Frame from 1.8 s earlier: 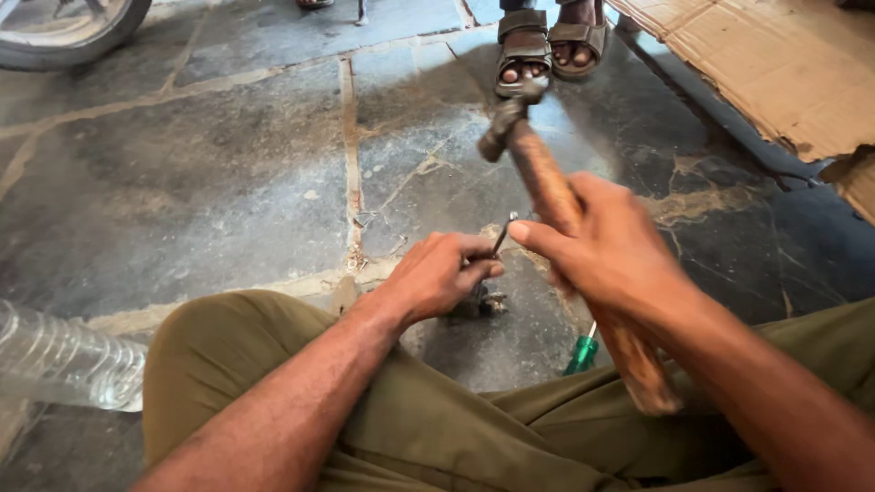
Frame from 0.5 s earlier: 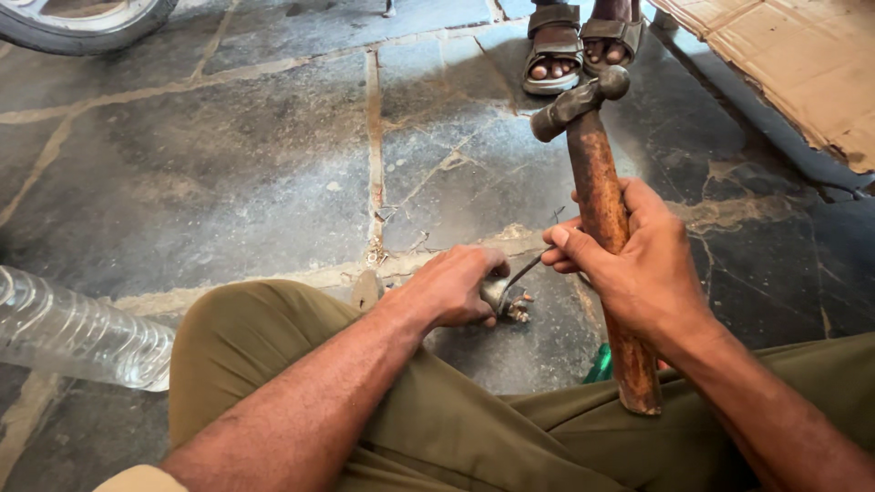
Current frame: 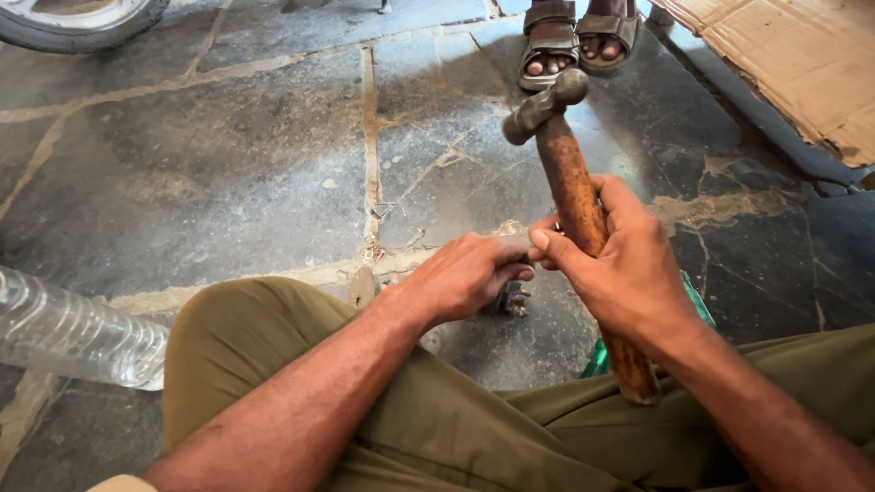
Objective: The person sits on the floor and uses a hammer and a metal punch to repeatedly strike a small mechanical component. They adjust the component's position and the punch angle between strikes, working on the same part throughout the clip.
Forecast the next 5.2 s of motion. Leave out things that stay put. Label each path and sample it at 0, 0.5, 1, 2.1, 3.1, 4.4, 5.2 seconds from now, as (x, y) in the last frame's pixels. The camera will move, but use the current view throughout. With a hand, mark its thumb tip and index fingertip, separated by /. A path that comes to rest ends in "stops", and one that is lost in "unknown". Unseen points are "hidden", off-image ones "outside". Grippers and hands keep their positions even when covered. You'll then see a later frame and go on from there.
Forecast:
wooden-handled ball-peen hammer: (584, 225) (692, 250) (689, 239) (655, 260) (641, 276) (680, 267) (592, 285)
thin metal punch: (526, 256) (525, 245) (523, 246) (513, 237) (509, 251) (506, 235) (500, 223)
cylindrical metal component: (500, 297) (501, 295) (499, 297) (491, 292) (493, 291) (483, 284) (531, 309)
left hand: (527, 272)/(542, 257) (523, 267)/(518, 262) (522, 267)/(519, 265) (516, 259)/(510, 255) (508, 258)/(511, 256) (502, 253)/(502, 247) (509, 236)/(504, 246)
right hand: (539, 231)/(560, 199) (654, 229)/(660, 165) (614, 239)/(622, 182) (613, 249)/(634, 191) (606, 239)/(613, 191) (581, 258)/(591, 215) (560, 268)/(558, 210)

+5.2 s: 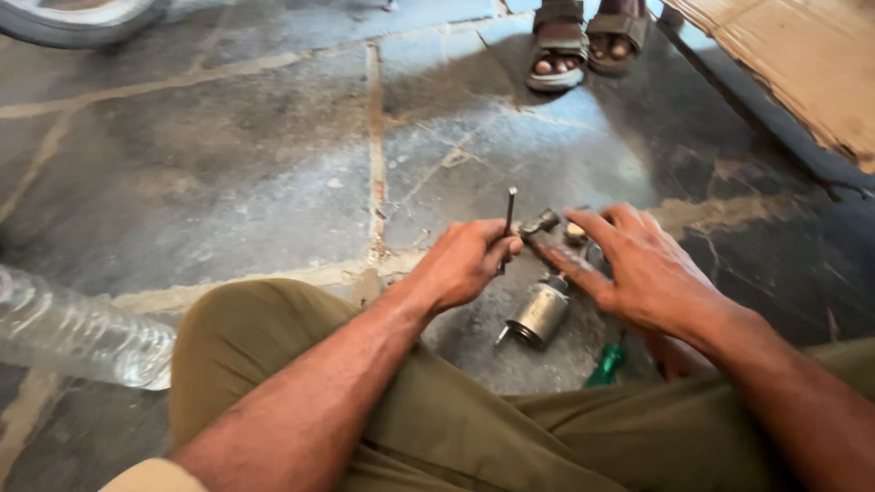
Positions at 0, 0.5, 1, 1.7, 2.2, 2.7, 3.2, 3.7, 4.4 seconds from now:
wooden-handled ball-peen hammer: (602, 290) (607, 299) (607, 299) (607, 299) (607, 299) (578, 284) (705, 193) (642, 228) (676, 221)
thin metal punch: (509, 225) (634, 188) (580, 249) (547, 249) (547, 241) (538, 238) (529, 235) stops
cylindrical metal component: (539, 313) (522, 288) (514, 289) (513, 287) (525, 287) (526, 285) (515, 287) stops
left hand: (518, 240)/(512, 249) (549, 326)/(518, 242) (499, 316)/(513, 268) (498, 303)/(518, 273) (539, 264)/(534, 263) (540, 260)/(542, 250) (538, 254)/(531, 253) stops
right hand: (569, 272)/(567, 213) (662, 159)/(638, 180) (594, 234)/(574, 245) (546, 233)/(549, 244) (534, 236)/(539, 244) (572, 310)/(584, 267) (664, 168)/(685, 143) (607, 227)/(632, 155) (638, 228)/(663, 155)

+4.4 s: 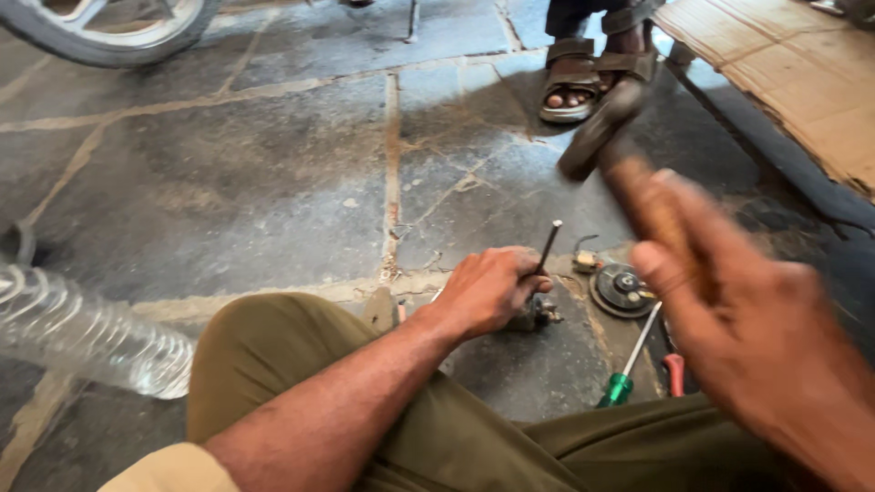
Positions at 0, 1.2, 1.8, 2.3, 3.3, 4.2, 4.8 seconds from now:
wooden-handled ball-peen hammer: (684, 253) (667, 290) (686, 299) (619, 292) (611, 326) stops
thin metal punch: (544, 257) (550, 263) (550, 267) (539, 268) (631, 266) (580, 267) (567, 279)
cylindrical metal component: (529, 313) (519, 315) (517, 313) (504, 304) (529, 313) (520, 303) (521, 309)
left hand: (547, 282)/(543, 281) (544, 284)/(540, 279) (542, 283)/(539, 281) (507, 331)/(500, 290) (516, 340)/(540, 300) (522, 336)/(522, 287) (525, 320)/(531, 281)
right hand: (646, 258)/(671, 190) (645, 291)/(657, 234) (660, 281)/(666, 224) (585, 284)/(594, 252) (658, 224)/(627, 261) (584, 258)/(568, 265) (564, 271)/(556, 283)

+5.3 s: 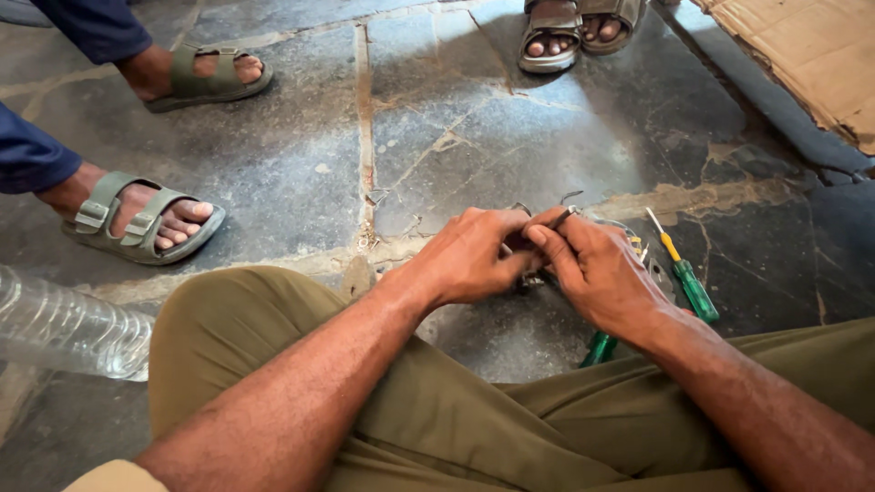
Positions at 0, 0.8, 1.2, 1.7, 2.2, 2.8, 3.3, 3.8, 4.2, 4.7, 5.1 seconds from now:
wooden-handled ball-peen hammer: (610, 258) (627, 226) (722, 215) (823, 124) (710, 224) (687, 236) (684, 258) (653, 254) outside (618, 234) (589, 277)
thin metal punch: (545, 232) (520, 219) (527, 220) (526, 219) (527, 220) (528, 217) (519, 216) (520, 208) (517, 209) (506, 206) (509, 225)
cylindrical metal component: (525, 275) (505, 272) (509, 271) (508, 275) (503, 274) (500, 274) (498, 260) (494, 263) (493, 263) (479, 267) (489, 260)
left hand: (526, 255)/(532, 244) (521, 239)/(518, 234) (527, 239)/(521, 238) (525, 243)/(522, 239) (518, 240)/(519, 238) (530, 231)/(515, 238) (516, 228)/(516, 227) (519, 224)/(509, 227) (519, 224)/(511, 226) (504, 227)/(496, 227) (496, 281)/(487, 257)
right hand: (536, 235)/(535, 238) (596, 205)/(609, 176) (683, 216)/(699, 128) (634, 264)/(645, 195) (657, 234)/(687, 156) (632, 257)/(649, 188) (652, 255)/(667, 183) (615, 241)/(626, 173) (645, 234)/(659, 192) (578, 224)/(591, 175) (533, 262)/(543, 199)

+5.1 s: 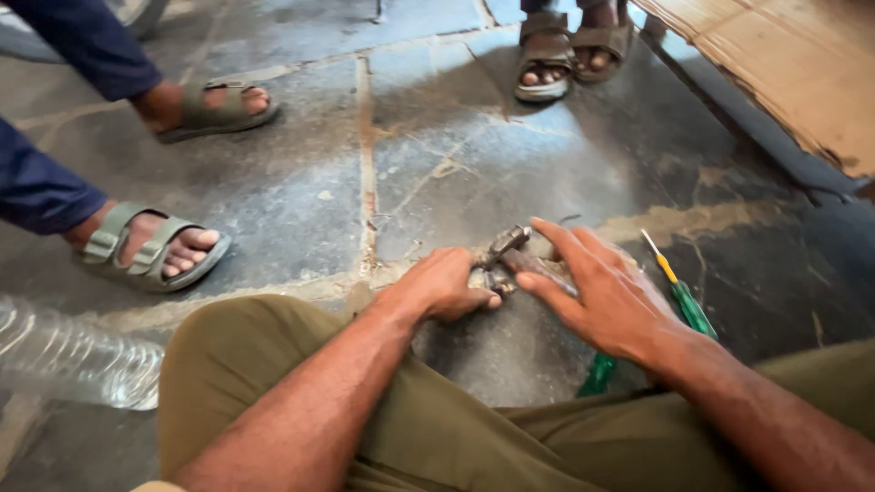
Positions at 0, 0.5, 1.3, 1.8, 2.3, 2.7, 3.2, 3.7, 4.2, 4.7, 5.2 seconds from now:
wooden-handled ball-peen hammer: (567, 292) (567, 292) (567, 292) (567, 292) (567, 292) (575, 309) (604, 281) (618, 284) (641, 280) (651, 294) (589, 285)
thin metal punch: (505, 249) (557, 254) (540, 262) (532, 253) (536, 252) (520, 242) stops
cylindrical metal component: (485, 283) (495, 310) (496, 293) (499, 292) (513, 294) (511, 294) (503, 298) (502, 299) (499, 297) (495, 298) (490, 286)
left hand: (493, 303)/(484, 279) (481, 323)/(501, 295) (497, 318)/(503, 270) (502, 311)/(515, 276) (516, 272)/(523, 265) (515, 265)/(513, 262) (520, 270)/(515, 266) (524, 268)/(516, 262) (516, 263)/(514, 261) (517, 267)/(516, 262) (499, 307)/(490, 266)
right hand: (527, 285)/(536, 224) (576, 207)/(549, 251) (539, 240)/(532, 263) (525, 240)/(527, 259) (529, 241)/(530, 260) (547, 310)/(552, 256) (575, 246)/(586, 237) (600, 279)/(611, 223) (629, 285)/(642, 216) (656, 285)/(677, 228) (557, 276)/(561, 235)

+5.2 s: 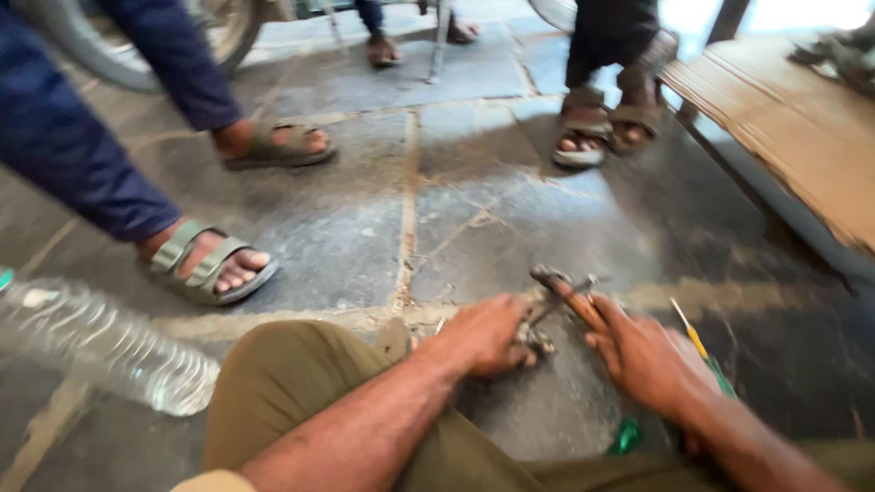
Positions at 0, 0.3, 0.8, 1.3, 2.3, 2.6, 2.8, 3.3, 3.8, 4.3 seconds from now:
wooden-handled ball-peen hammer: (622, 348) (623, 381) (623, 381) (623, 381) (623, 381) (623, 381) (618, 374) (627, 356) (620, 352) (650, 342)
thin metal punch: (554, 305) (562, 312) (591, 326) (622, 295) (583, 312) (574, 305) (563, 298) (566, 295) (562, 302) (563, 303)
cylindrical metal component: (524, 339) (528, 338) (542, 378) (541, 355) (546, 361) (546, 361) (543, 364) stops
left hand: (531, 360)/(524, 320) (526, 366)/(526, 323) (528, 395)/(561, 351) (536, 384)/(543, 332) (561, 344)/(561, 324) (559, 333)/(550, 322) (562, 333)/(554, 319) (566, 327)/(558, 331) (565, 325)/(552, 330) (554, 333)/(552, 338)
right hand: (590, 337)/(596, 297) (568, 323)/(572, 278) (610, 288)/(589, 316) (637, 271)/(616, 289) (582, 301)/(575, 312) (581, 321)/(580, 299) (592, 360)/(602, 331) (607, 326)/(611, 309) (583, 353)/(590, 322) (611, 315)/(623, 308)

